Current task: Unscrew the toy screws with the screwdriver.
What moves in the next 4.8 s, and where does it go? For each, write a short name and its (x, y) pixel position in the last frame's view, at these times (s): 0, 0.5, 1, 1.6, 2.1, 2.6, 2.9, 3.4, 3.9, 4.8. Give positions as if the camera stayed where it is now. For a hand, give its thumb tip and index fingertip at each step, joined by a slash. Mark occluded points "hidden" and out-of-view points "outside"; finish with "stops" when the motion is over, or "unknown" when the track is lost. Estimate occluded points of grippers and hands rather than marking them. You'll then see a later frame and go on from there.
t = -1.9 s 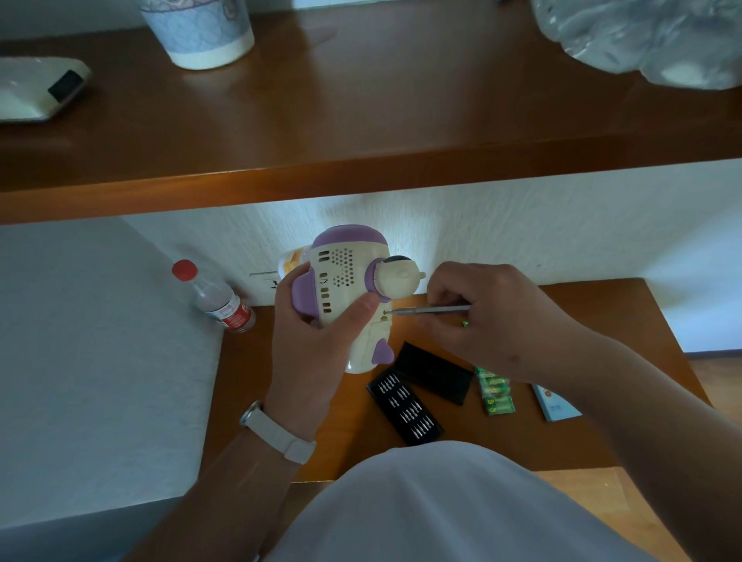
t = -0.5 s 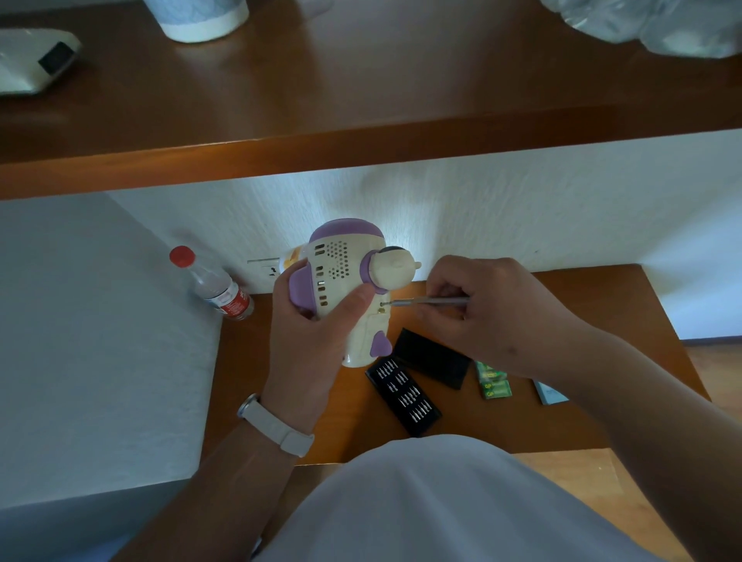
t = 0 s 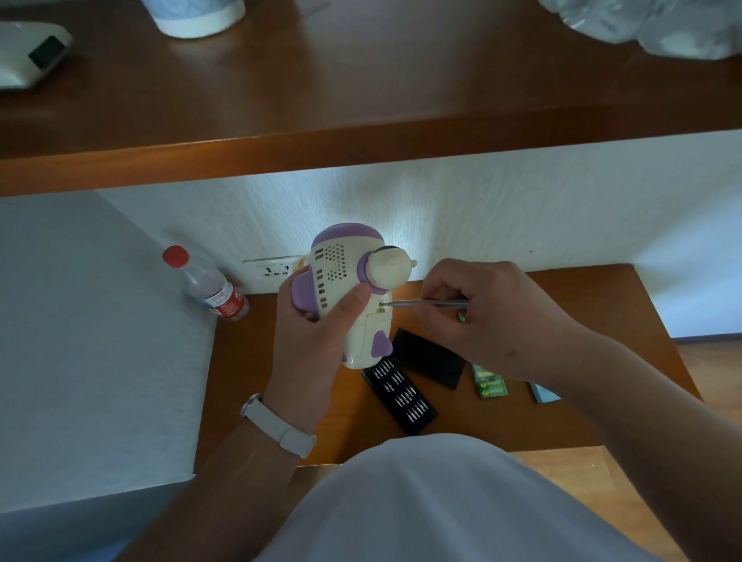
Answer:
white and purple toy airplane: (349, 292) (349, 297) (355, 307) (353, 327) (340, 349) (324, 356) (329, 354) (338, 353) (356, 322) (366, 306)
silver screwdriver: (427, 302) (422, 307) (428, 316) (437, 336) (437, 351) (425, 356) (426, 357) (424, 355) (445, 368) hidden
white battery cover with purple fin: (378, 334) (374, 335) (378, 343) (368, 356) (355, 380) (339, 386) (344, 383) (353, 383) (376, 360) (393, 356)
left hand: (364, 294)/(323, 265) (358, 300)/(332, 274) (361, 308)/(339, 280) (351, 318)/(341, 310) (344, 333)/(331, 329) (318, 347)/(309, 334) (324, 347)/(314, 331) (333, 345)/(325, 331) (359, 320)/(337, 301) (375, 318)/(332, 280)
right hand: (418, 304)/(426, 303) (419, 307)/(427, 309) (422, 316)/(429, 318) (445, 329)/(447, 339) (440, 350)/(440, 355) (424, 356)/(423, 360) (426, 360)/(430, 361) (425, 360)/(431, 359) (403, 330)/(401, 325) (383, 335)/(383, 294)

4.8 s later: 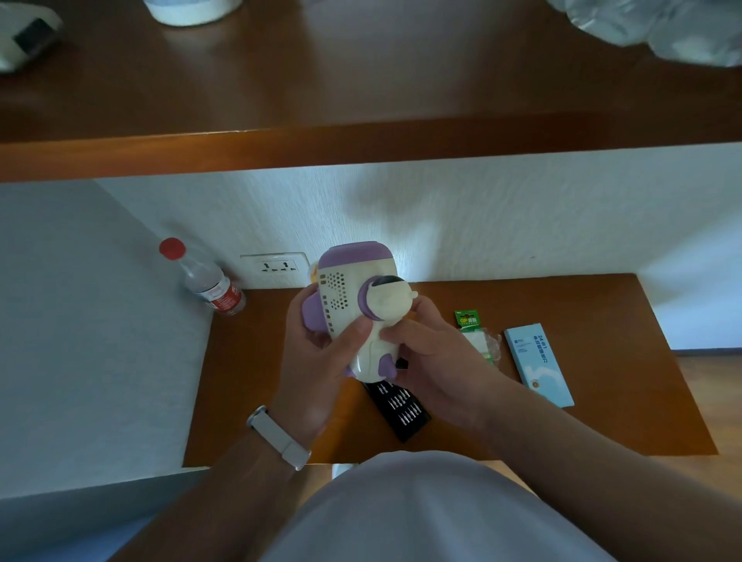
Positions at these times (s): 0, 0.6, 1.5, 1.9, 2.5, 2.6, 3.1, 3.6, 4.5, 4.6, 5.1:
white and purple toy airplane: (359, 307) (367, 304) (341, 305) (344, 310) (342, 310) (339, 308) (338, 307) (358, 304) (338, 313) (337, 310) (323, 304)
white battery cover with purple fin: (385, 359) (399, 355) (375, 350) (377, 352) (379, 351) (374, 351) (375, 353) (393, 353) (372, 350) (371, 345) (366, 338)
left hand: (368, 321)/(327, 280) (381, 317)/(338, 282) (354, 314)/(306, 287) (355, 315)/(310, 291) (363, 321)/(310, 296) (353, 325)/(309, 297) (363, 325)/(315, 292) (376, 329)/(333, 293) (349, 325)/(310, 301) (359, 321)/(310, 298) (342, 309)/(296, 291)
right hand: (376, 339)/(378, 296) (392, 334)/(387, 293) (370, 338)/(346, 281) (365, 327)/(361, 292) (362, 322)/(356, 291) (358, 327)/(354, 288) (356, 322)/(357, 281) (377, 319)/(380, 275) (364, 362)/(368, 320) (363, 360)/(366, 320) (339, 360)/(357, 320)

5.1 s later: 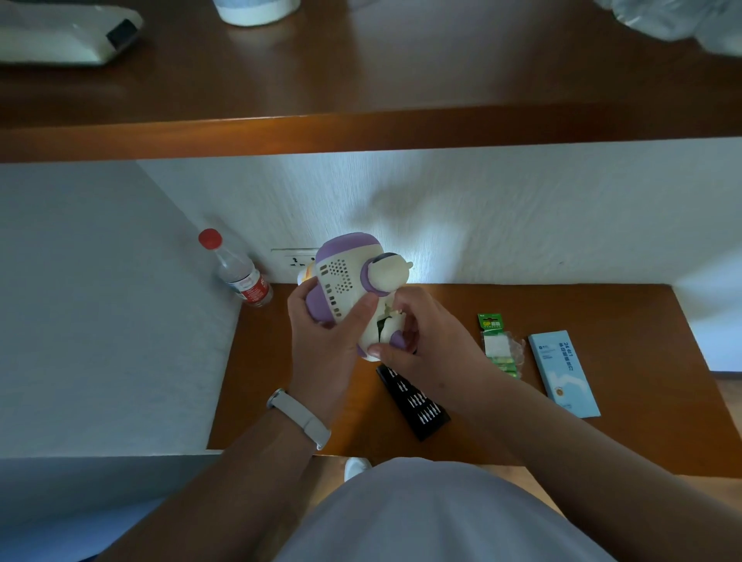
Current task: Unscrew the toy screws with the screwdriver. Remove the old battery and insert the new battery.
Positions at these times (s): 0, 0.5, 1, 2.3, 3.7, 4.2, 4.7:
white and purple toy airplane: (354, 293) (349, 300) (308, 320) (300, 322) (447, 288) (470, 289) (483, 271)
white battery cover with purple fin: (393, 328) (403, 319) (373, 332) stops
bunch of green and gold batteries: hidden (381, 334) (334, 348) (318, 352) hidden (487, 334) (491, 328)
left hand: (371, 300)/(327, 280) (366, 307)/(326, 284) (314, 316)/(292, 303) (306, 323)/(292, 309) (493, 355)/(436, 242) (490, 356)/(455, 249) (500, 341)/(462, 232)
right hand: (367, 348)/(387, 309) (386, 339)/(399, 299) (377, 338)/(369, 324) (379, 331)/(376, 319) (463, 303)/(441, 291) (474, 291)/(446, 288) (481, 302)/(466, 309)

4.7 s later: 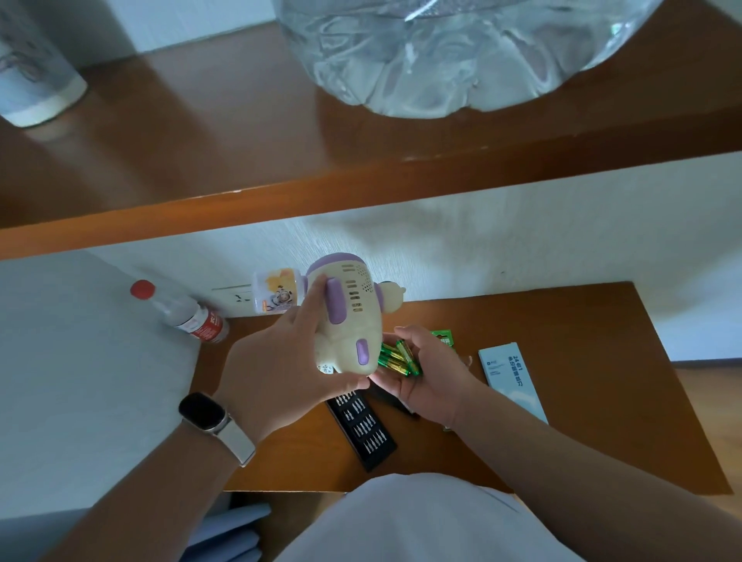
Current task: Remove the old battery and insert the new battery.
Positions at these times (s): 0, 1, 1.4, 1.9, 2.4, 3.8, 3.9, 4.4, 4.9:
white and purple toy airplane: (345, 313) (349, 313) (320, 331) (284, 362) (268, 399) (261, 399) (258, 389) stops
bunch of green and gold batteries: (399, 358) (398, 361) (384, 365) (333, 378) (310, 400) (300, 416) (299, 412) (365, 401) (554, 407)
left hand: (376, 381)/(335, 271) (377, 384)/(338, 275) (330, 389)/(301, 317) (245, 359)/(269, 351) (256, 392)/(255, 389) (240, 400)/(242, 383) (230, 396)/(225, 374) (291, 398)/(287, 359) (490, 406)/(484, 365)
right hand: (387, 332)/(374, 340) (374, 337)/(368, 337) (363, 349)/(354, 348) (314, 356)/(308, 358) (293, 388)/(292, 387) (285, 398)/(284, 395) (286, 396)/(284, 393) (347, 387)/(341, 384) (536, 398)/(531, 389)

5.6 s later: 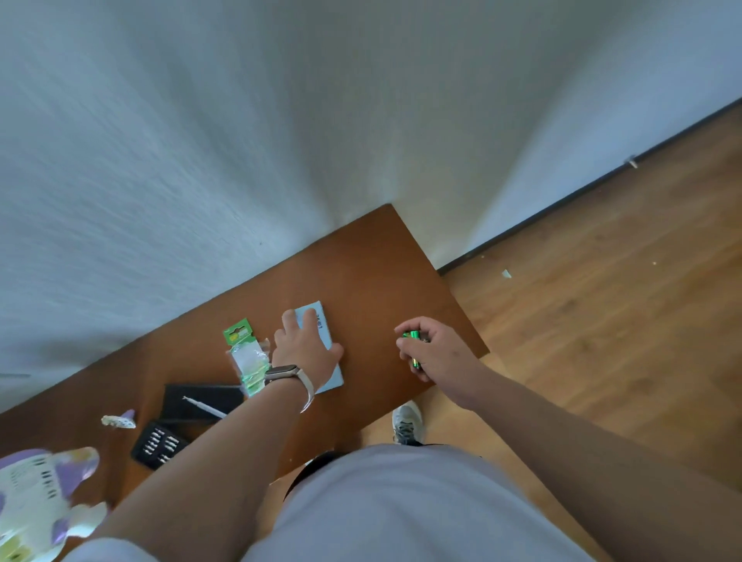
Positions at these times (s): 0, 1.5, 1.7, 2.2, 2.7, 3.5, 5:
bunch of green and gold batteries: (414, 349) (192, 392) (178, 400) (210, 380) (231, 382) (244, 379) (234, 380)
light blue cardboard box: (321, 345) (143, 434) (132, 431) (169, 423) (192, 422) (198, 421) (185, 440)
left hand: (337, 343)/(312, 318) (139, 393)/(130, 379) (119, 405)/(121, 385) (112, 393)/(124, 396) (131, 394)/(142, 406) (121, 383)/(154, 366) (175, 410)/(151, 384)
right hand: (398, 341)/(394, 335) (153, 393)/(164, 399) (142, 401)/(130, 399) (178, 399)/(174, 387) (202, 400)/(193, 393) (213, 397)/(203, 392) (215, 388)/(212, 379)

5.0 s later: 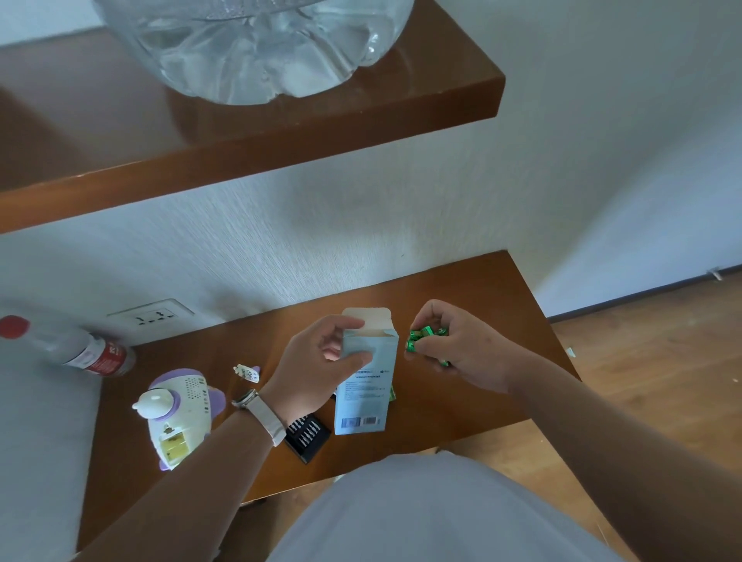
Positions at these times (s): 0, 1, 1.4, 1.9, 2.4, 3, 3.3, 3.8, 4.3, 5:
bunch of green and gold batteries: (427, 340) (426, 329) (435, 323) (441, 330) (425, 319) (441, 329) (431, 325) (429, 328) (428, 331) hidden
light blue cardboard box: (365, 381) (380, 388) (393, 385) (390, 388) (388, 383) (391, 387) (397, 388) (392, 388) (397, 374) (388, 380)
left hand: (366, 354)/(363, 325) (398, 358)/(393, 329) (409, 354)/(405, 329) (406, 355)/(399, 330) (402, 350)/(395, 328) (404, 356)/(398, 329) (409, 356)/(402, 331) (407, 353)/(397, 330) (406, 344)/(386, 294) (394, 347)/(388, 328)
right hand: (409, 342)/(410, 334) (400, 340)/(390, 332) (409, 336)/(402, 331) (434, 316)/(415, 311) (400, 315)/(410, 317) (437, 326)/(413, 306) (419, 320)/(423, 305) (409, 331)/(411, 329) (436, 301)/(415, 313) (413, 323)/(403, 327)

